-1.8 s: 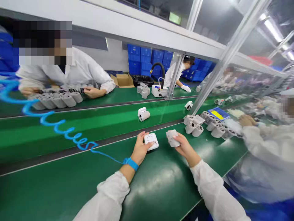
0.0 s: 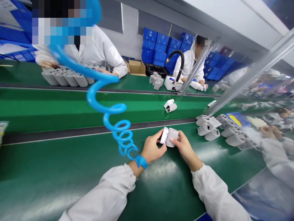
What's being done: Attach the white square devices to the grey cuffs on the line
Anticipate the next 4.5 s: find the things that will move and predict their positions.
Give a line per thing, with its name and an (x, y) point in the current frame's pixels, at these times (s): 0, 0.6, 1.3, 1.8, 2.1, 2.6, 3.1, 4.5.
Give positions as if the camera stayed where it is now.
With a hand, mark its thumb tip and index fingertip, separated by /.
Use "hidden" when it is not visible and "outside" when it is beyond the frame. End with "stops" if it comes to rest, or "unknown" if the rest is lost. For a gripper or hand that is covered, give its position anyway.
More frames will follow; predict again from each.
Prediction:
white square device: (164, 136) (171, 135) (180, 133) (191, 135) (201, 137) (194, 143) (182, 142) (173, 150)
grey rolled cuff: (172, 138) (176, 142) (184, 142) (190, 145) (196, 146) (194, 157) (183, 156) (174, 164)
left hand: (166, 145)/(168, 129) (165, 145)/(170, 133) (169, 142)/(170, 134) (168, 144)/(171, 137) (167, 145)/(170, 138) (170, 158)/(169, 145) (167, 154)/(168, 144) (164, 151)/(165, 147)
right hand: (170, 138)/(172, 133) (171, 135)/(167, 138) (179, 134)/(176, 137) (176, 143)/(171, 132) (174, 145)/(172, 135) (172, 154)/(166, 138) (171, 152)/(169, 136) (171, 151)/(169, 136)

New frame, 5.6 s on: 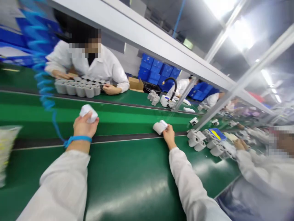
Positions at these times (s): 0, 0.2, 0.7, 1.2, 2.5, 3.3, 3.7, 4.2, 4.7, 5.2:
white square device: (164, 125) (162, 121) (180, 121) stops
grey rolled cuff: (158, 128) (159, 125) (178, 125) stops
white square device: (89, 113) (131, 130) (155, 138) (157, 138) (150, 136) (152, 137) (154, 140) (155, 138) (164, 142) (161, 148)
grey rolled cuff: (200, 146) (200, 146) (200, 146) (198, 144) (155, 145) (156, 145) (156, 146) (154, 149) (153, 155) (157, 164)
left hand: (94, 115)/(91, 114) (125, 129)/(124, 128) (144, 140)/(143, 135) (143, 140)/(143, 134) (149, 145)/(149, 134) (150, 146)/(152, 135) (151, 151)/(155, 137) (154, 150)/(153, 140) (156, 153)/(155, 145) (154, 161)/(156, 152)
right hand: (165, 130)/(166, 125) (160, 126)/(160, 121) (192, 149)/(191, 147) (196, 148)/(199, 139) (156, 144)/(155, 139) (158, 144)/(155, 140) (156, 144)/(156, 144) (163, 141)/(160, 148) (160, 156)/(158, 142) (161, 159)/(157, 145)

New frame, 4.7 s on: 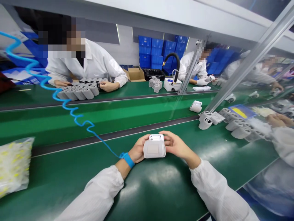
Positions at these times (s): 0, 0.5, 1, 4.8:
white square device: (156, 138) (158, 143) (159, 145) (162, 106)
grey rolled cuff: (154, 149) (161, 156) (163, 157) (163, 111)
left hand: (156, 147)/(156, 138) (157, 154)/(158, 145) (156, 155)/(158, 148) (134, 128)/(135, 125)
right hand: (161, 150)/(159, 134) (165, 152)/(159, 137) (166, 152)/(160, 140) (133, 131)/(133, 127)

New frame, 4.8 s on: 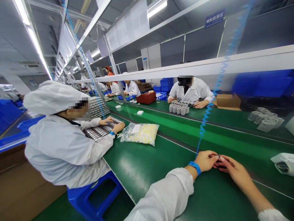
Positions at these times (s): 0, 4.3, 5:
white square device: (140, 113) (188, 130) (228, 152)
left hand: (220, 159)/(220, 156) (193, 129)/(189, 129) (233, 162)/(226, 156)

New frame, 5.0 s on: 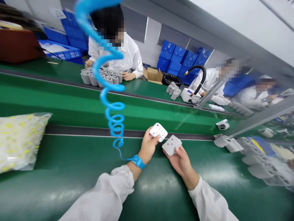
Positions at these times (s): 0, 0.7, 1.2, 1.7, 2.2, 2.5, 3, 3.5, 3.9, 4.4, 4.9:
white square device: (158, 132) (163, 138) (164, 140) (164, 143) (163, 146) (161, 145) (161, 145) (160, 150) (159, 151) (159, 148) (159, 146)
grey rolled cuff: (172, 145) (170, 147) (171, 148) (169, 151) (168, 156) (167, 155) (157, 157) (157, 164) (159, 165) (158, 161) (159, 158)
left hand: (161, 133)/(155, 128) (165, 144)/(166, 134) (166, 147)/(169, 135) (164, 154)/(172, 138) (166, 159)/(172, 142) (166, 156)/(169, 142) (171, 158)/(171, 145) (171, 165)/(170, 148) (169, 166)/(172, 152) (168, 165)/(172, 151) (170, 165)/(172, 149)
right hand: (175, 147)/(172, 139) (172, 148)/(171, 141) (173, 147)/(171, 142) (171, 148)/(173, 148) (172, 148)/(172, 153) (174, 149)/(172, 154) (180, 156)/(175, 144) (176, 165)/(172, 148) (179, 165)/(174, 149) (175, 162)/(172, 147) (176, 162)/(173, 146)

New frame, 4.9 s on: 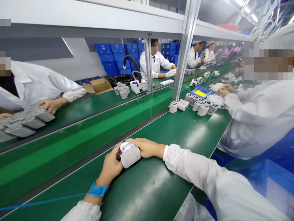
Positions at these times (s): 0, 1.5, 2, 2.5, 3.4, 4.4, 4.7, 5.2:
white square device: (127, 146) (150, 105) (155, 101) stops
grey rolled cuff: (131, 157) (148, 111) (153, 107) stops
bunch of grey cuffs: hidden outside outside outside (188, 125) stops
white square device: hidden outside outside outside outside (49, 144) (75, 143) (109, 147)
grey rolled cuff: (173, 107) (173, 107) (173, 107) (173, 107) (173, 107) (147, 131) (134, 142) (130, 145)
left hand: (130, 157)/(127, 144) (44, 140)/(52, 138) unknown
right hand: (136, 151)/(125, 141) (146, 112)/(147, 108) (149, 125)/(151, 121) (151, 134)/(151, 131) (193, 133)/(193, 133) unknown

